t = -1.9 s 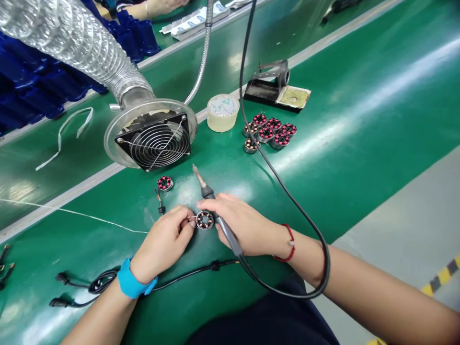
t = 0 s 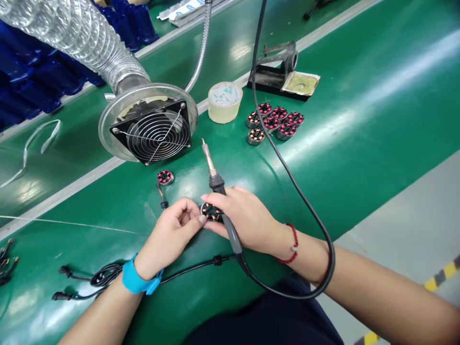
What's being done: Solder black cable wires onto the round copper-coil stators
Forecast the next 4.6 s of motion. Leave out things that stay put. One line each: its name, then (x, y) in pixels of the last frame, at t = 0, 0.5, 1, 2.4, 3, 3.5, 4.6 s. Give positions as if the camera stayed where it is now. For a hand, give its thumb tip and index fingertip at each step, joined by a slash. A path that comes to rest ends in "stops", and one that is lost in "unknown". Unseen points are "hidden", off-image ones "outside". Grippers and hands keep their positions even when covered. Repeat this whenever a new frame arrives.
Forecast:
soldering iron: (224, 209) (223, 211) (220, 211) (232, 204) (242, 200) (245, 202) (258, 203)
bundled black cable: (172, 277) (172, 277) (172, 277) (123, 294) (200, 223) (202, 228) (164, 268)
thin solder wire: (72, 223) (67, 228) (60, 228) (72, 249) (71, 243) (76, 235) (65, 225)
left hand: (209, 216)/(199, 220) (204, 209)/(197, 216) (205, 217)/(198, 227) (219, 265)/(221, 261) (205, 228)/(202, 228) (204, 226)/(210, 235) (199, 213)/(197, 221)
right hand: (205, 218)/(201, 199) (202, 221)/(201, 197) (204, 219)/(200, 196) (227, 206)/(207, 186) (219, 212)/(215, 181) (220, 215)/(218, 184) (230, 201)/(220, 179)

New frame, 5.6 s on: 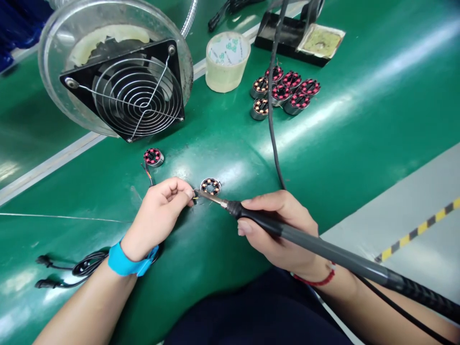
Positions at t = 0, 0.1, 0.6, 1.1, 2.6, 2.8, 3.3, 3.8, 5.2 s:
soldering iron: (295, 235) (295, 235) (269, 215) (296, 220) (217, 192) (219, 195) (219, 192) (219, 194) (287, 235)
bundled black cable: (90, 269) (90, 269) (86, 273) (86, 272) (85, 272) (80, 275) (78, 279) (81, 277) (95, 265)
thin solder wire: (61, 217) (61, 216) (56, 215) (60, 218) (57, 217) (52, 218) (46, 203) (52, 196) (76, 200)
right hand: (239, 220)/(246, 211) (239, 219)/(247, 210) (217, 201)/(204, 182) (235, 209)/(237, 195) (201, 188)/(182, 173) (204, 187)/(184, 173) (201, 190)/(184, 171) (200, 191)/(182, 172) (233, 221)/(233, 208)

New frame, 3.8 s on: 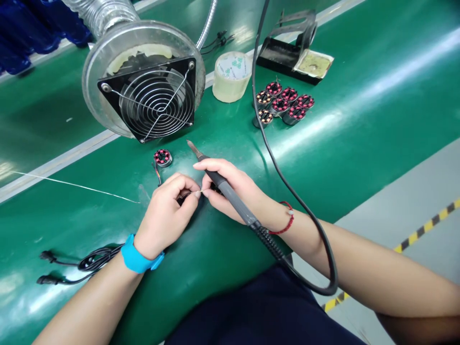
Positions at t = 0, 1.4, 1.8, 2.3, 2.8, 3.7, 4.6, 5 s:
soldering iron: (227, 191) (291, 224) (286, 219) (222, 194) (224, 195) (232, 194) (296, 233) (301, 239)
bundled black cable: (99, 263) (109, 253) (109, 254) (105, 257) (99, 260) (101, 261) (112, 253) (114, 254)
thin solder wire: (75, 185) (95, 191) (95, 191) (91, 191) (78, 199) (92, 180) (97, 192) (101, 194)
right hand: (208, 188)/(194, 170) (241, 215)/(241, 202) (239, 209)/(238, 190) (210, 188)/(193, 173) (211, 190)/(196, 175) (213, 191)/(199, 172) (248, 214)/(249, 200) (250, 222)/(250, 213)

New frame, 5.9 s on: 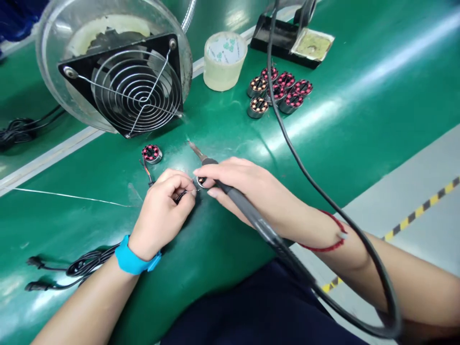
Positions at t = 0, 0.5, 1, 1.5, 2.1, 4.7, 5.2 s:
soldering iron: (243, 204) (218, 188) (219, 195) (218, 192) (252, 187) hidden hidden
round copper-coil stator: (204, 181) (204, 179) (206, 186) (182, 178) (156, 170) outside outside
red-coil stator with black cable: (151, 153) (151, 153) (151, 153) (151, 153) (144, 157) outside outside
bundled black cable: (90, 266) (77, 273) (87, 265) (77, 273) (35, 300) outside outside
thin solder wire: (72, 196) (50, 194) (52, 219) (28, 192) outside outside outside
bundled black cable: (19, 127) (19, 127) (19, 127) (19, 127) (19, 127) outside outside
bundled black cable: (16, 137) (16, 137) (16, 137) (16, 137) (16, 137) outside outside
left hand: (189, 192)/(194, 196) (189, 194)/(187, 195) (192, 187)/(187, 199) (197, 193)/(192, 207) (163, 178)/(148, 161) outside unknown
right hand: (213, 191)/(193, 179) (207, 186)/(188, 166) (205, 192)/(186, 172) (201, 187)/(185, 170) (224, 176)/(210, 158) unknown

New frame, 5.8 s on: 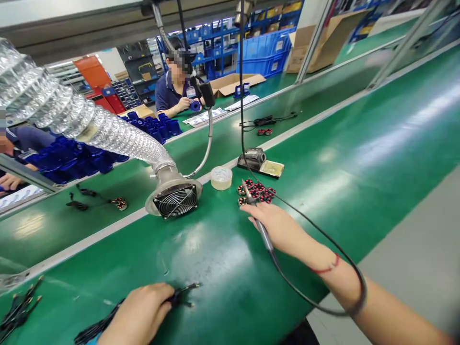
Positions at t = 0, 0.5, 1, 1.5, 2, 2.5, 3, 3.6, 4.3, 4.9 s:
soldering iron: (260, 226) (244, 233) (227, 262) (221, 265) (221, 266) (221, 272) (226, 259) (227, 267) (225, 265) (225, 264)
thin solder wire: (48, 295) (87, 265) (103, 257) (115, 255) (116, 255) (119, 256) (117, 252) (114, 255) (110, 255) (113, 260)
bundled black cable: (97, 332) outside stops
round copper-coil stator: (244, 202) (237, 223) (217, 260) (213, 260) (211, 259) (210, 264) (216, 252) (209, 248) stops
left hand: (167, 304)/(175, 312) (190, 273)/(193, 279) (191, 258)/(196, 257) (199, 260)/(200, 268) (204, 260)/(199, 272) (201, 257)/(200, 266) (199, 259)/(198, 263) (195, 264)/(197, 270) (197, 263)/(196, 268) (199, 257)/(195, 267)
right hand: (253, 217)/(240, 211) (235, 228)/(227, 220) (220, 267)/(211, 243) (215, 266)/(205, 246) (214, 264)/(204, 246) (212, 268)/(202, 254) (220, 260)/(208, 242) (215, 264)/(208, 241) (208, 264)/(207, 239) (206, 264)/(206, 239)

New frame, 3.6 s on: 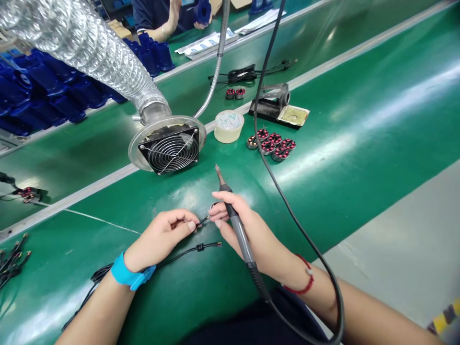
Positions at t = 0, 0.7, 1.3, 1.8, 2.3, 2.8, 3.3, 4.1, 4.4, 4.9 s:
soldering iron: (237, 225) (235, 223) (233, 222) (232, 228) (265, 229) (270, 236) (260, 226) (222, 216) (226, 215) (229, 211)
thin solder wire: (86, 217) (79, 218) (84, 222) (82, 230) (96, 215) (116, 216) (117, 215) (109, 213) stops
bundled black cable: (103, 274) (103, 274) (113, 268) (114, 269) (112, 270) (111, 270) (110, 271) (114, 269) stops
left hand: (196, 223)/(198, 227) (199, 221)/(197, 226) (201, 215)/(196, 225) (208, 224)/(204, 231) (199, 210)/(198, 216) (200, 209)/(200, 215) (200, 208)/(200, 214) (197, 207)/(194, 211) (200, 207)/(199, 212) (201, 208)/(200, 214)
right hand: (220, 221)/(213, 198) (212, 223)/(212, 196) (209, 222)/(210, 196) (210, 223)/(209, 203) (239, 219)/(237, 211) (234, 227)/(235, 219) (232, 219)/(226, 204) (211, 209)/(200, 196) (210, 210)/(201, 194) (209, 209)/(203, 190)

